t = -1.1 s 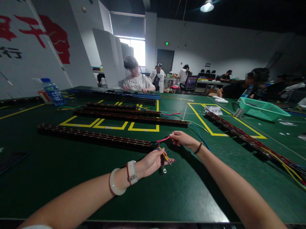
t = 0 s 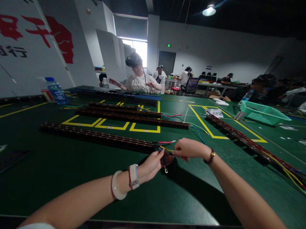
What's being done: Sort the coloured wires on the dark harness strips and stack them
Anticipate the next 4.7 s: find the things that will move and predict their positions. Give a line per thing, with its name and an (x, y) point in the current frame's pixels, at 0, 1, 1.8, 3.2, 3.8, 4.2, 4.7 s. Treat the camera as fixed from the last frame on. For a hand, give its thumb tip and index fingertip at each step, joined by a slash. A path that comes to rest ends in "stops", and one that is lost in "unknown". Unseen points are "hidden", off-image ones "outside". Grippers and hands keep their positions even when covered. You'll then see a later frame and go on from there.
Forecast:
left hand: (166, 151)/(169, 152) (167, 151)/(168, 154) (166, 159)/(157, 166) (167, 155)/(170, 158) (170, 149)/(176, 149) (169, 151)/(171, 150) (169, 149)/(170, 150)
right hand: (172, 154)/(181, 159) (169, 127)/(169, 137) (171, 140)/(170, 144) (169, 149)/(169, 148) (167, 162)/(170, 155) (173, 158)/(171, 154) (172, 156)/(170, 156)

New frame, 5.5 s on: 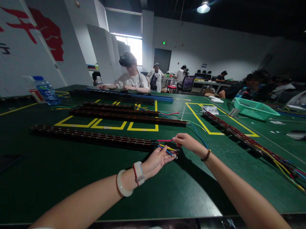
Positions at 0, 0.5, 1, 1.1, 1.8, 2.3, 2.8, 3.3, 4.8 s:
right hand: (172, 139)/(175, 144) (162, 131)/(165, 134) (173, 151)/(179, 158) (173, 149)/(178, 158) (144, 140)/(146, 141) (167, 126)/(169, 133) (169, 139)/(169, 141) (168, 139)/(168, 142) (170, 144)/(169, 141)

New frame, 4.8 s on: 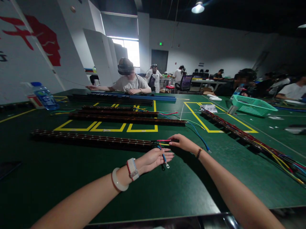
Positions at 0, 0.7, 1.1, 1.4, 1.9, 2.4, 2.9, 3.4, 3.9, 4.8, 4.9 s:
left hand: (167, 150)/(172, 151) (166, 144)/(172, 146) (166, 145)/(169, 148) (166, 146)/(167, 147) (166, 145)/(169, 146) (167, 146)/(171, 148) (167, 146)/(171, 150) (168, 148)/(172, 148) (169, 149)/(169, 147) (164, 147)/(167, 156) (164, 149)/(165, 158)
right hand: (170, 144)/(168, 140) (166, 159)/(168, 153) (171, 152)/(169, 152) (171, 150)/(170, 151) (169, 151)/(168, 148) (170, 138)/(173, 144) (161, 130)/(165, 135) (171, 147)/(179, 155) (143, 135)/(147, 138) (167, 138)/(169, 140) (167, 138)/(169, 140)

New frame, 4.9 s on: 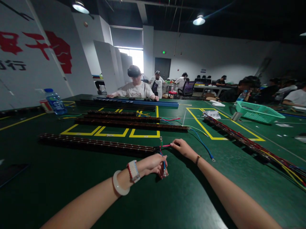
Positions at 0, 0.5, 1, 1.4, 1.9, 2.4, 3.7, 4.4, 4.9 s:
left hand: (167, 156)/(168, 165) (169, 155)/(172, 163) (169, 157)/(173, 164) (170, 154)/(174, 158) (167, 148)/(176, 155) (167, 151)/(171, 155) (168, 152)/(174, 156) (169, 152)/(174, 156) (169, 154)/(172, 158)
right hand: (170, 144)/(172, 147) (169, 146)/(167, 137) (173, 142)/(171, 135) (172, 150)/(171, 150) (168, 164)/(173, 162) (172, 158)/(171, 158) (170, 140)/(173, 145) (173, 146)/(182, 157) (170, 140)/(178, 147)

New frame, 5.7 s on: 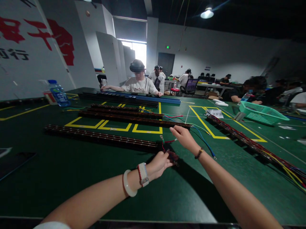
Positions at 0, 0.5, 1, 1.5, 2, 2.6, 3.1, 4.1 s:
left hand: (172, 149)/(173, 154) (172, 151)/(170, 161) (171, 152)/(175, 156) (171, 154)/(174, 158) (172, 151)/(176, 154) (170, 147)/(176, 152) (171, 148)/(172, 151) (172, 148)/(173, 151)
right hand: (170, 129)/(174, 136) (174, 141)/(175, 145) (172, 141)/(170, 133) (173, 139)/(172, 131) (173, 149)/(174, 149) (174, 160)/(172, 155) (174, 155)/(171, 155) (178, 155)/(178, 157)

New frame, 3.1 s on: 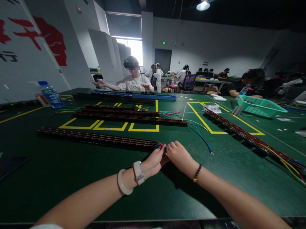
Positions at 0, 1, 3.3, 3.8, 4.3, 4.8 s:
left hand: (167, 146)/(168, 149) (168, 146)/(169, 149) (168, 148)/(170, 150) (166, 148)/(166, 158) (165, 153)/(160, 164) (96, 138)/(100, 136)
right hand: (170, 153)/(168, 153) (174, 152)/(174, 154) (153, 128)/(159, 134) (177, 133)/(177, 134) (177, 134)/(176, 134) (140, 157)/(136, 144)

